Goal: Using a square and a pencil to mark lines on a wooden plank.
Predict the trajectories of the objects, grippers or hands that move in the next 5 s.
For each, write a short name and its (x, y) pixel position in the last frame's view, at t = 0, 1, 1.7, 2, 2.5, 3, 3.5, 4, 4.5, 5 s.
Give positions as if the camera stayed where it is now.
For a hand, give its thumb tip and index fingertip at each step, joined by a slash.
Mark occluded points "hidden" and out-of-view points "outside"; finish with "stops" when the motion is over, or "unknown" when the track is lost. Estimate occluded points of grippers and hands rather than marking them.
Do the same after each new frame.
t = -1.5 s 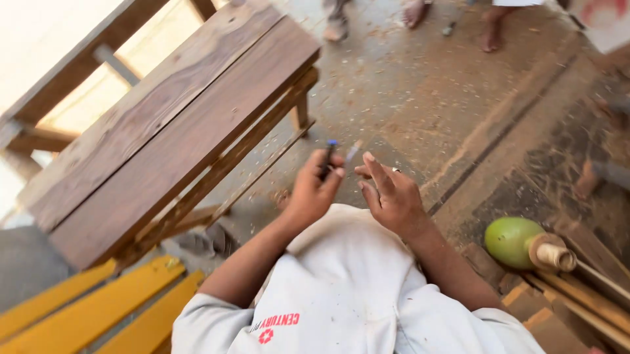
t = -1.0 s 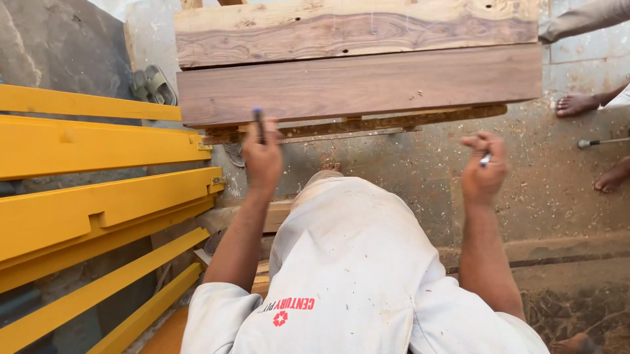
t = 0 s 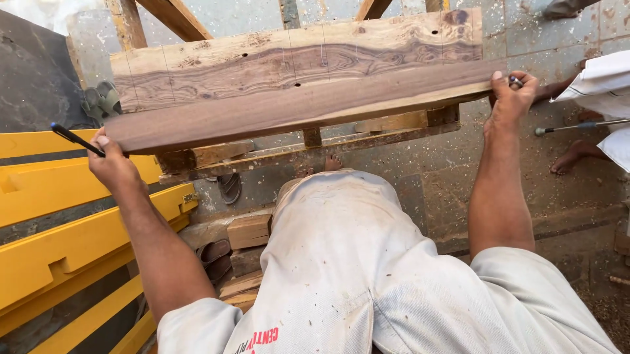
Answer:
dark brown wooden plank: (307, 106) (319, 122) (315, 108) (323, 105) (317, 97) (321, 112) (323, 107) (313, 103) (294, 94) (309, 89)
black pen with blue end: (78, 140) (82, 158) (115, 162) (94, 151) (94, 159) (82, 158) (116, 123) (177, 127) (170, 126) (143, 131)
small white chalk piece: (515, 81) hidden hidden (524, 87) (523, 85) (521, 84) (520, 83) (306, 117) (304, 107) (395, 79)
left hand: (103, 140)/(111, 130) (118, 152)/(108, 149) (144, 153)/(141, 138) (123, 147)/(125, 137) (118, 146)/(126, 135) (98, 147)/(99, 143) (125, 126)/(122, 130) (174, 135)/(144, 127) (171, 134)/(142, 127) (157, 129)/(131, 128)
right hand: (496, 75)/(510, 75) (495, 92)/(500, 89) (496, 92)/(495, 93) (513, 78)/(516, 84) (530, 67)/(522, 67) (505, 91)/(491, 84) (521, 79)/(504, 85) (293, 122)/(294, 120) (291, 110)/(291, 111) (389, 75)/(387, 78)

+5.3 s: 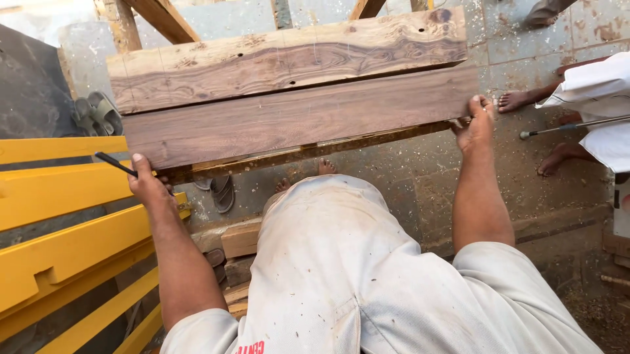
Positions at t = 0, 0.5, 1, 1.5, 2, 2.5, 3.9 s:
dark brown wooden plank: (303, 117) (326, 120) (330, 112) (326, 110) (323, 112) (309, 107) (321, 97)
black pen with blue end: (117, 164) (123, 146) (125, 136) (124, 137) (120, 136) (112, 133) (106, 138)
small white chalk piece: (446, 104) (528, 100) (394, 120) (304, 134) (389, 117) hidden hidden
left hand: (139, 156)/(139, 156) (137, 141)/(145, 152) (138, 136)/(147, 143) (137, 139)/(145, 140) (136, 137)/(145, 140) (128, 136)/(139, 144) (121, 138)/(132, 144)
right hand: (475, 98)/(480, 95) (515, 83)/(518, 89) (380, 115)/(374, 117) (289, 127)/(289, 127) (373, 109)/(372, 108) (390, 207)/(387, 207) unknown

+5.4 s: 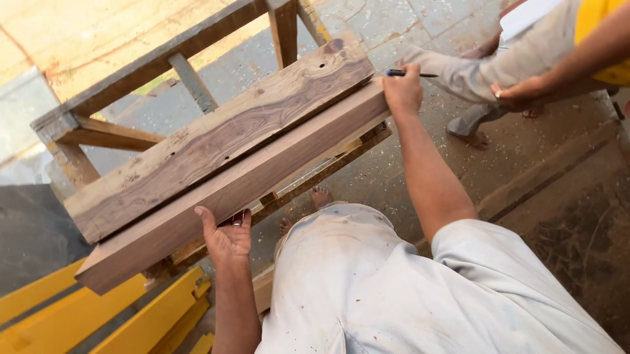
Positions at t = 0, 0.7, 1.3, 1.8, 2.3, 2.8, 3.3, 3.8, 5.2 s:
dark brown wooden plank: (241, 185) (251, 203) (11, 223) (119, 126) (190, 63) (208, 87) (186, 83) (163, 112) (207, 90)
two-tone knotty wooden plank: (224, 138) (224, 138) (224, 138) (224, 138) (224, 138) (224, 138) (267, 154) (262, 152) (253, 149)
black pen with blue end: (411, 74) (427, 98) (339, 22) (378, 27) (403, 31) (422, 34) (419, 43) (434, 39) (415, 46)
left hand: (201, 204)/(213, 214) (223, 227)/(228, 223) outside unknown
right hand: (390, 78)/(406, 69) (410, 95)/(423, 108) (300, 30)/(320, 14) unknown

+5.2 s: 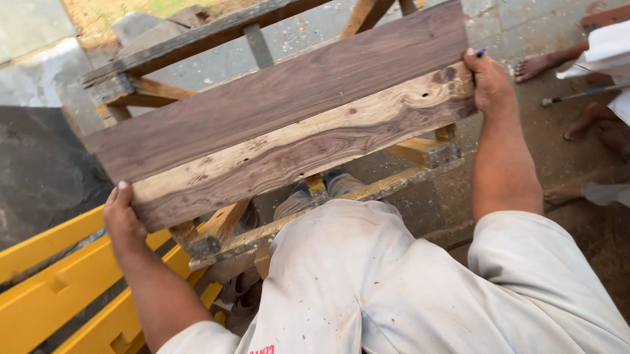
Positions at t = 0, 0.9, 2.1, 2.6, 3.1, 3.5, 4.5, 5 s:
dark brown wooden plank: (283, 98) (301, 92) stops
black pen with blue end: (480, 54) (467, 208) (514, 339) (511, 313) (507, 275) (502, 228) (550, 80) (527, 31)
metal try square: hidden hidden outside (538, 321) (509, 262) (473, 188) (369, 93) (382, 81)
left hand: (123, 182)/(132, 177) (296, 124)/(268, 93) (382, 205)/(366, 195) (367, 228)/(357, 212) (397, 224)/(390, 209) (450, 201)/(446, 158) (351, 58)/(346, 33) (363, 51)/(352, 28)
right hand: (468, 53)/(463, 57) (445, 198)/(451, 198) (515, 325)/(510, 331) outside unknown

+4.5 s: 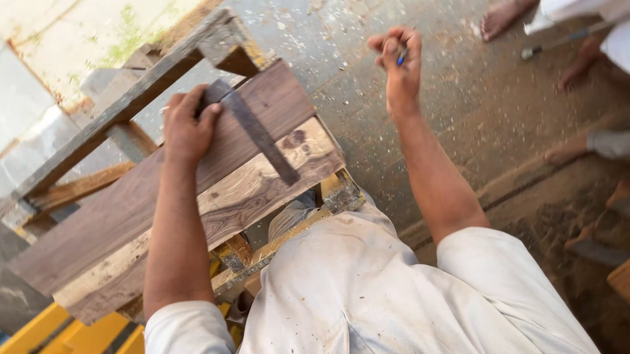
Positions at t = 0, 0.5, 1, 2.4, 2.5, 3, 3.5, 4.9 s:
black pen with blue end: (402, 57) (380, 13) (362, 38) (288, 103) (304, 122) (292, 96) (333, 77) (304, 56)
metal try square: (251, 126) (262, 109) (264, 109) (267, 109) (267, 108) (268, 108) (280, 103) (294, 88)
left hand: (218, 105)/(206, 86) (232, 92)/(216, 76) (230, 89)/(214, 73) (234, 90)/(216, 74) (234, 90)/(215, 74) (235, 91)/(217, 76) (242, 81)/(227, 67) (255, 70)/(240, 54)
right hand: (386, 44)/(387, 39) (368, 0)/(363, 9) (352, 27)/(351, 31) (278, 101)/(272, 94) (291, 117)/(286, 113) (278, 95)/(275, 95) (316, 74)/(314, 69) (293, 56)/(289, 52)

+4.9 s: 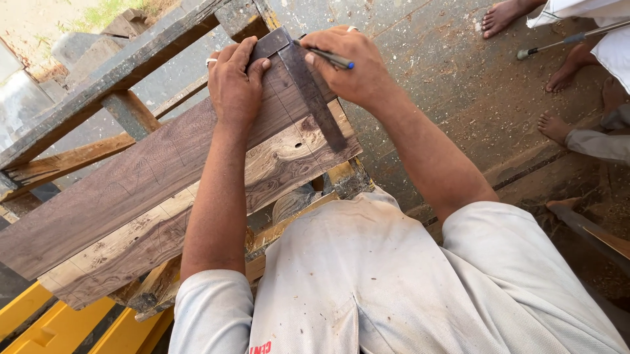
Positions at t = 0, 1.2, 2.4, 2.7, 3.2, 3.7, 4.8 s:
black pen with blue end: (326, 55) (397, 78) (252, 184) (175, 166) (138, 140) (172, 152) (181, 179)
metal try square: (307, 85) (254, 87) (159, 166) (157, 167) (154, 166) (152, 166) (135, 179)
left hand: (267, 61)/(251, 40) (207, 73)/(188, 52) (118, 143)/(98, 130) (117, 144)/(96, 130) (116, 144)/(96, 132) (112, 145)/(96, 133) (93, 157)/(76, 146)
right hand: (313, 53)/(309, 48) (383, 76)/(376, 64) (239, 183)/(237, 173) (154, 165)/(151, 152) (121, 143)/(119, 136) (166, 168)/(178, 169) (159, 178)/(161, 172)

